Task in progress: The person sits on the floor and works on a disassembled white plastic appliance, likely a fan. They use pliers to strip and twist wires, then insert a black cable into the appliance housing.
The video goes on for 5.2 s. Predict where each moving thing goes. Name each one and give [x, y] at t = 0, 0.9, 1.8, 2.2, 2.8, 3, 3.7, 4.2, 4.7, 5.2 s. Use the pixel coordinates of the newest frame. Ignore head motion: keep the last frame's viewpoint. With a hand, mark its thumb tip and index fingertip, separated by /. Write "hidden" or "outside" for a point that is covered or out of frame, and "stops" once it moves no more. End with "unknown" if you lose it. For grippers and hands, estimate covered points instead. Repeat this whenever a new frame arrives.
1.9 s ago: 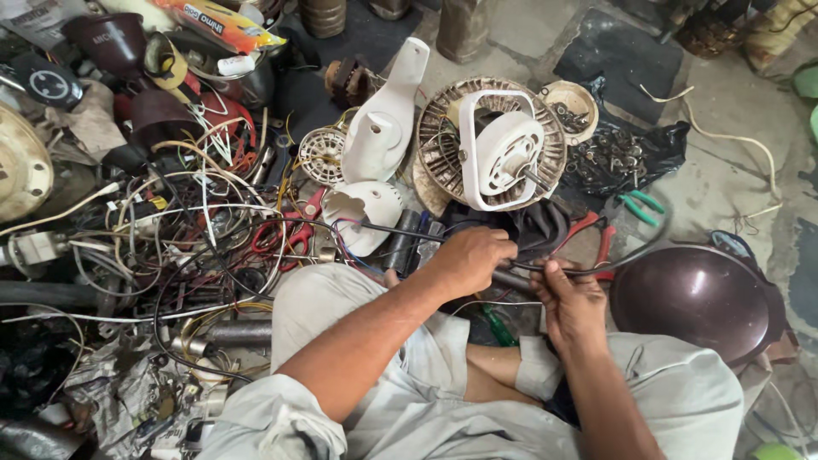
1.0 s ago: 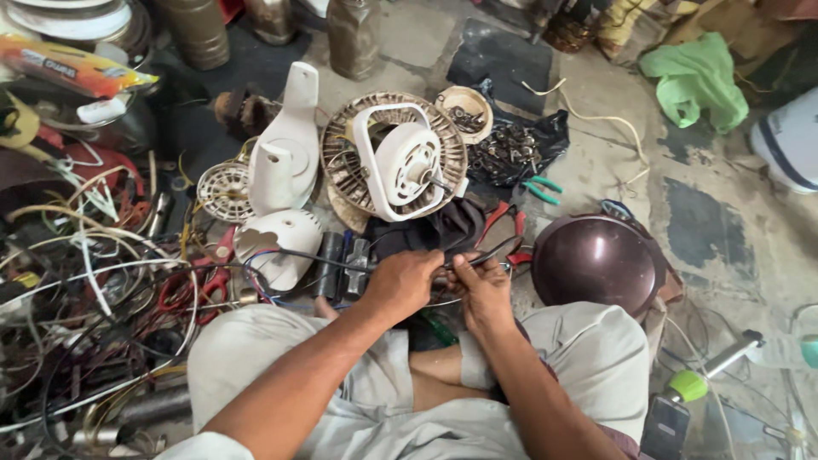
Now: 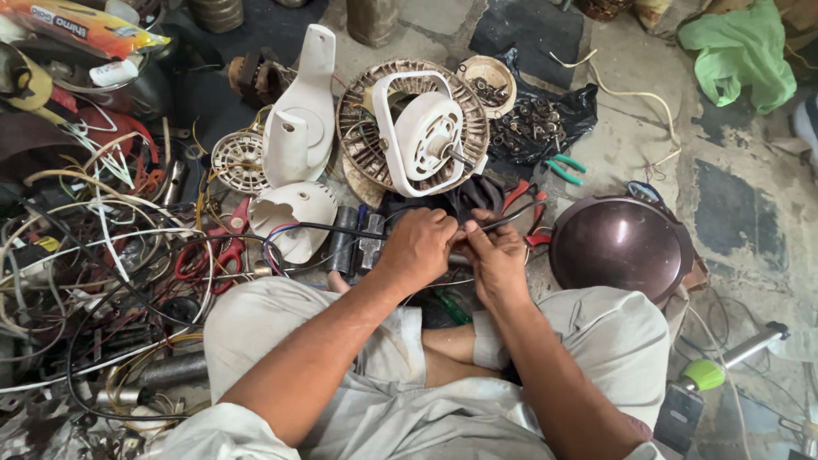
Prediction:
black power cable: [460, 233] [430, 198] [438, 196] [444, 209] [534, 221] [534, 225] [533, 224] [435, 215] [525, 221] [516, 219]
left hand: [454, 237]/[447, 237] [383, 209]/[385, 195] [397, 203]/[396, 191] [411, 214]/[406, 207] [421, 220]/[416, 211] [421, 217]/[417, 210] [412, 229]/[415, 222] [412, 214]/[406, 207] [417, 218]/[415, 213] [418, 219]/[418, 218]
right hand: [472, 227]/[477, 215] [520, 210]/[519, 200] [519, 209]/[500, 173] [464, 227]/[459, 200] [440, 231]/[441, 217] [440, 228]/[440, 216] [438, 234]/[432, 226] [444, 229]/[442, 213] [442, 230]/[440, 219] [434, 229]/[437, 227]

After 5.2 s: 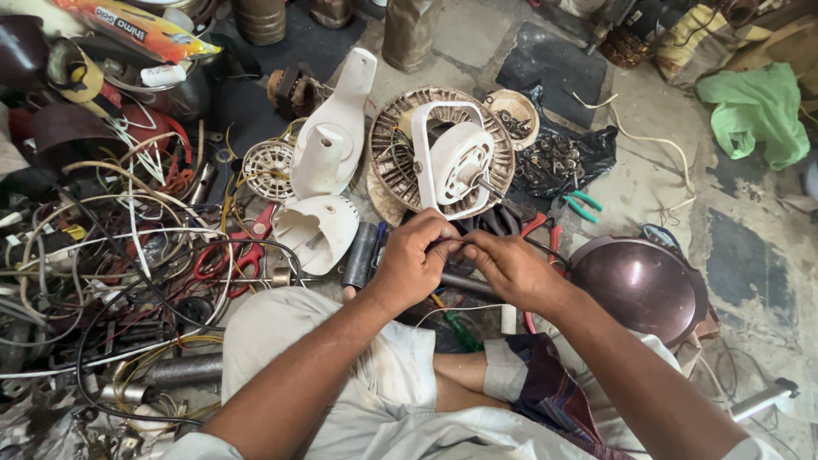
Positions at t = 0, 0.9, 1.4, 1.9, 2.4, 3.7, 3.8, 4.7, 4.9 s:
black power cable: [550, 252] [551, 253] [463, 244] [464, 238] [493, 200] [579, 235] stops
left hand: [453, 242]/[454, 241] [455, 246]/[454, 243] [446, 243]/[448, 238] [452, 244]/[453, 236] [389, 195]/[386, 185] [492, 276]/[484, 279] [491, 275]/[484, 278] [491, 284]/[485, 286] [493, 286]/[487, 285]
right hand: [467, 253]/[467, 252] [466, 256]/[463, 250] [464, 255]/[465, 251] [477, 252]/[479, 238] [602, 216]/[600, 205] [537, 242]/[523, 248] [539, 245]/[523, 249] [538, 249]/[522, 259] [538, 257]/[523, 263]

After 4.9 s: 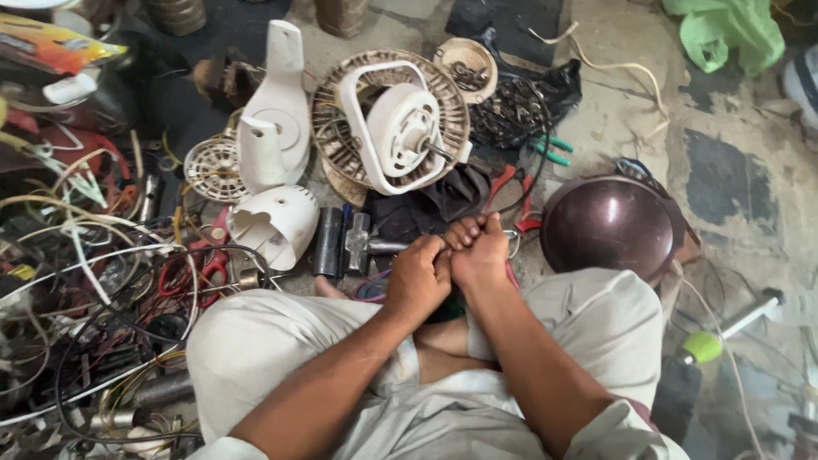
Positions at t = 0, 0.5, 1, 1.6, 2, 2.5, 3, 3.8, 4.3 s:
black power cable: [534, 179] [532, 194] [531, 195] [530, 203] [506, 243] [499, 213] [542, 223] [537, 198] [531, 193]
left hand: [446, 252]/[440, 252] [439, 249]/[437, 258] [444, 260]/[441, 260] [442, 264]/[430, 269] [436, 323]/[420, 326] [441, 268]/[433, 274] [409, 238]/[403, 234] [407, 253]/[410, 244] [410, 251]/[408, 246]
right hand: [499, 212]/[481, 222] [498, 195]/[487, 209] [499, 206]/[486, 231] [496, 215]/[487, 214] [600, 138]/[588, 142] [585, 147]/[558, 158] [442, 243]/[437, 228] [435, 254]/[433, 238] [428, 253]/[434, 243]

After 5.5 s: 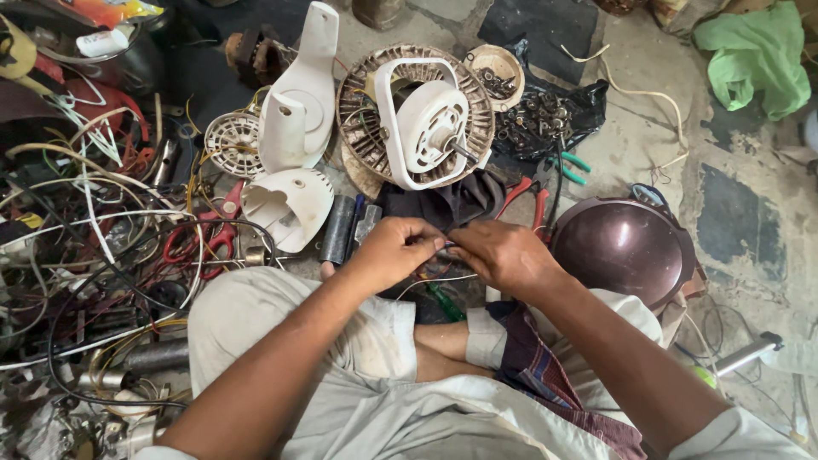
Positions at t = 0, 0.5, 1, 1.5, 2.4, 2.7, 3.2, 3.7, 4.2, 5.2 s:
black power cable: [556, 204] [560, 214] [561, 216] [566, 218] [458, 227] [432, 202] [426, 205] [361, 211] [366, 205] [351, 208]
red-handled wire cutter: [543, 238] [543, 238] [543, 238] [543, 238] [543, 238] [543, 238] [543, 238] [543, 238] [543, 238] [526, 262]
left hand: [441, 244]/[441, 242] [435, 247]/[447, 230] [432, 246]/[442, 236] [437, 253]/[441, 243] [405, 226]/[414, 213] [356, 213]/[346, 183] [405, 214]/[406, 204] [465, 227]/[464, 218] [473, 219]/[462, 214] [430, 185]/[429, 188]
right hand: [454, 255]/[453, 237] [466, 242]/[461, 236] [461, 250]/[456, 242] [458, 250]/[456, 246] [482, 241]/[475, 225] [537, 221]/[535, 212] [530, 219]/[530, 209] [512, 223]/[517, 212] [515, 217]/[517, 204] [526, 302]/[531, 233]

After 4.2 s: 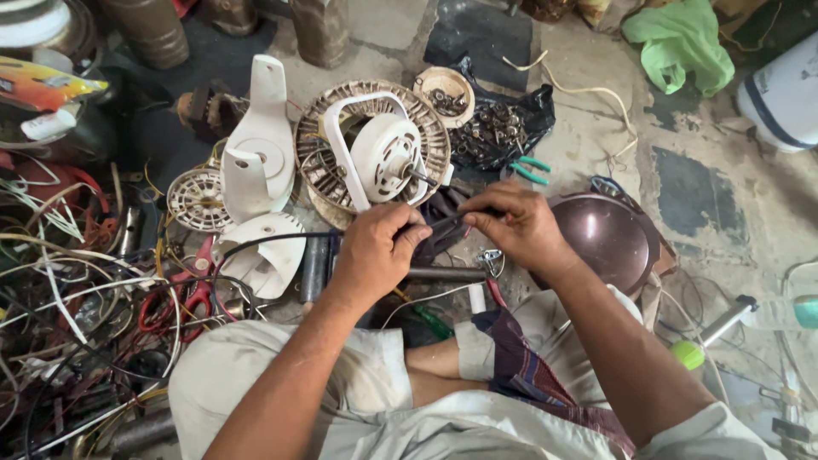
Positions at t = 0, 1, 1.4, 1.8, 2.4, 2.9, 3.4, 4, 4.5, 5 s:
black power cable: [322, 234] [309, 239] [294, 239] [315, 253] [324, 257] [327, 254] [325, 258] [286, 234] [289, 236] [317, 243]
red-handled wire cutter: [492, 264] [496, 258] [488, 232] [438, 264] [437, 261] [440, 266] [441, 267] [465, 270] [476, 270] [490, 269]
left hand: [427, 229]/[416, 226] [382, 204]/[382, 207] [409, 225]/[408, 221] [414, 221]/[409, 216] [415, 227]/[411, 225] [418, 229]/[412, 226] [419, 237]/[418, 232] [402, 222]/[397, 211] [397, 219]/[400, 213] [433, 246]/[429, 209]
right hand: [468, 220]/[468, 207] [504, 297]/[497, 230] [488, 263]/[503, 222] [445, 296]/[445, 240] [432, 295]/[440, 233] [433, 290]/[437, 258] [435, 298]/[441, 242] [451, 283]/[484, 245] [459, 282]/[479, 249] [393, 264]/[394, 251]

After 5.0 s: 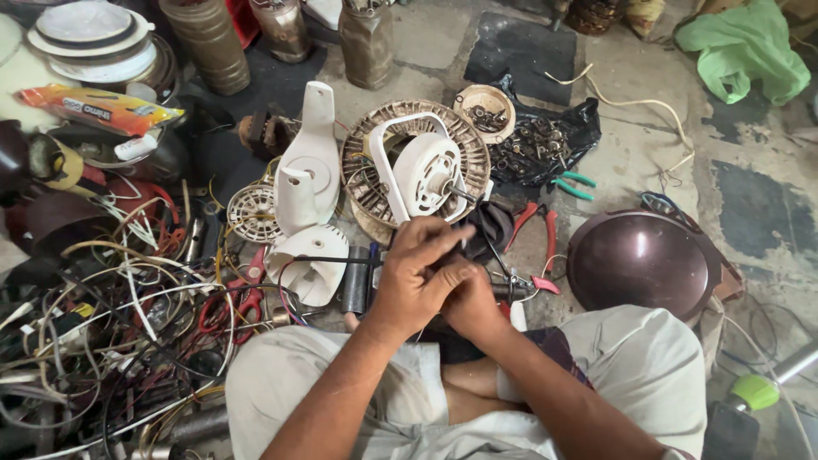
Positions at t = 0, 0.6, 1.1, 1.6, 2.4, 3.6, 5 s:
black power cable: [358, 261] [435, 259] [456, 284] [444, 287] [420, 304] [429, 306] [425, 322]
left hand: [468, 266]/[464, 230] [396, 284]/[397, 272] [445, 290]/[441, 283] [438, 283]/[434, 281] [416, 306]/[415, 300] [418, 305]/[408, 308] [421, 327]/[412, 328]
right hand: [430, 282]/[430, 269] [564, 236]/[544, 234] [465, 293]/[463, 280] [448, 301]/[445, 288] [425, 317]/[427, 306] [438, 315]/[432, 301] [430, 340]/[441, 331]

